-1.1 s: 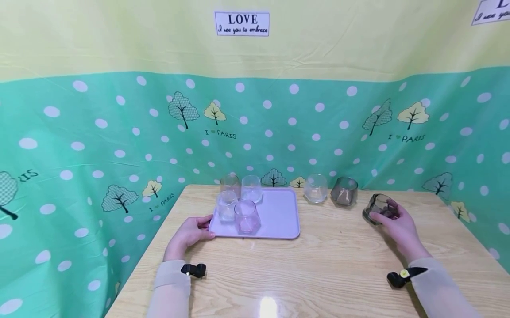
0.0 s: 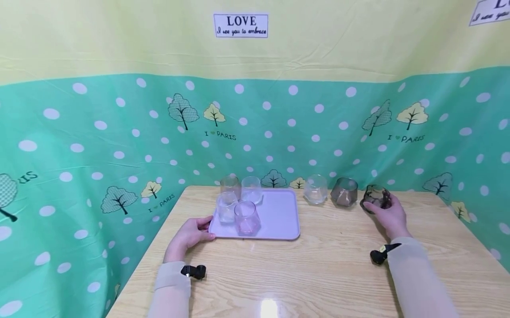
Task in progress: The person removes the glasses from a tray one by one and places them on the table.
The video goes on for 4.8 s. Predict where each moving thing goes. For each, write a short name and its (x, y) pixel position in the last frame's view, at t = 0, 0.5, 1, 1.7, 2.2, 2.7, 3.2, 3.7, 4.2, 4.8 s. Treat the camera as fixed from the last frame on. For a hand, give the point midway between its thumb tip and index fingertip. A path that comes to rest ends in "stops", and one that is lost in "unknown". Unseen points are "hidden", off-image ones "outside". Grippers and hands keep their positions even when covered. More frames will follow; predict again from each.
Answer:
right hand: (378, 198) (378, 198) (377, 198) (375, 200) (376, 201) (382, 200) (382, 200) (347, 199) (295, 203) (256, 208)

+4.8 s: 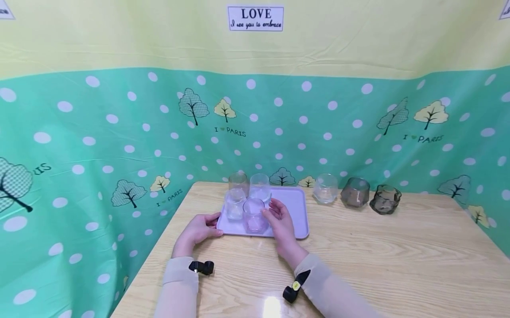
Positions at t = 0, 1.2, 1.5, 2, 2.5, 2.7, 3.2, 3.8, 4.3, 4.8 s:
pink faceted glass: (256, 216) (256, 216) (256, 215) (256, 216) (257, 216) (257, 216) (263, 213) (296, 211) (357, 218) (412, 222)
right hand: (265, 206) (252, 211) (252, 212) (253, 213) (254, 212) (255, 212) (260, 208) (297, 206) (363, 212) (422, 219)

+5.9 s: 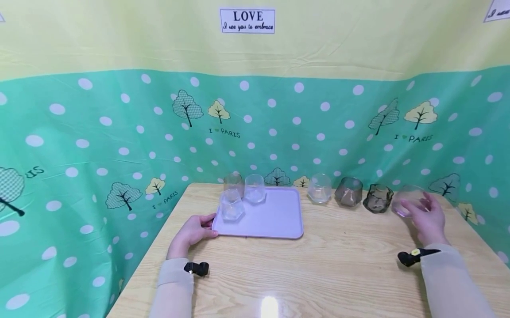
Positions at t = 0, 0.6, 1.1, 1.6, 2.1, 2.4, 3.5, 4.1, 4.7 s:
right hand: (416, 195) (416, 197) (416, 198) (423, 204) (428, 208) (432, 214) (364, 217) (315, 213) (276, 211)

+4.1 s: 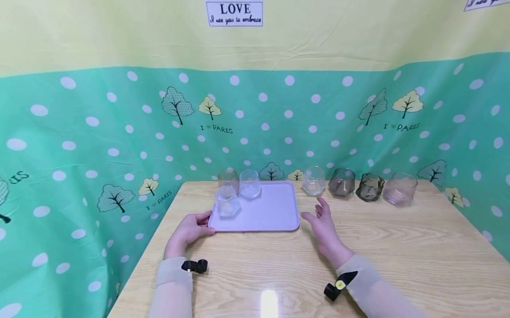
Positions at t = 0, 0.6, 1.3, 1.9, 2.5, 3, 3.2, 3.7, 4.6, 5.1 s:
clear faceted glass: (228, 201) (228, 201) (228, 201) (227, 201) (228, 203) (227, 205) (228, 204) (229, 204) (254, 207) (289, 210)
right hand: (310, 206) (271, 205) (232, 203) (224, 202) (224, 205) (224, 205) (226, 204) (225, 203) (252, 206) (286, 208)

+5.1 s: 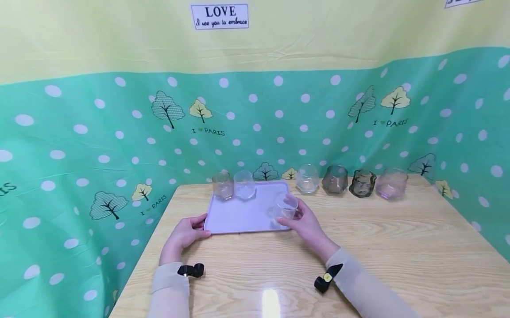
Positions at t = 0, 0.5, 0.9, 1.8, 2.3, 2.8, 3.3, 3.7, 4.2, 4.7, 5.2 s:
clear faceted glass: (283, 209) (306, 206) (313, 206) stops
right hand: (280, 208) (307, 202) (314, 199) (313, 199) (312, 200) (312, 200) (312, 200) (312, 200) (312, 201) (315, 196) (310, 193)

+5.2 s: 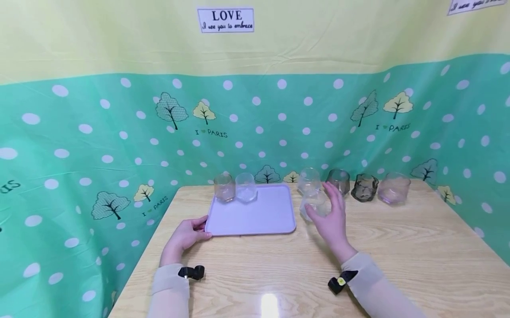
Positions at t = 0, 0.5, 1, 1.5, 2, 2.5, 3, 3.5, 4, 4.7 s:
clear faceted glass: (246, 188) (246, 188) (246, 188) (246, 188) (247, 187) (246, 188) (247, 190) (248, 195) (250, 198) (253, 202)
right hand: (313, 195) (283, 199) (252, 195) (247, 186) (245, 183) (243, 183) (245, 187) (247, 191) (249, 194) (250, 197)

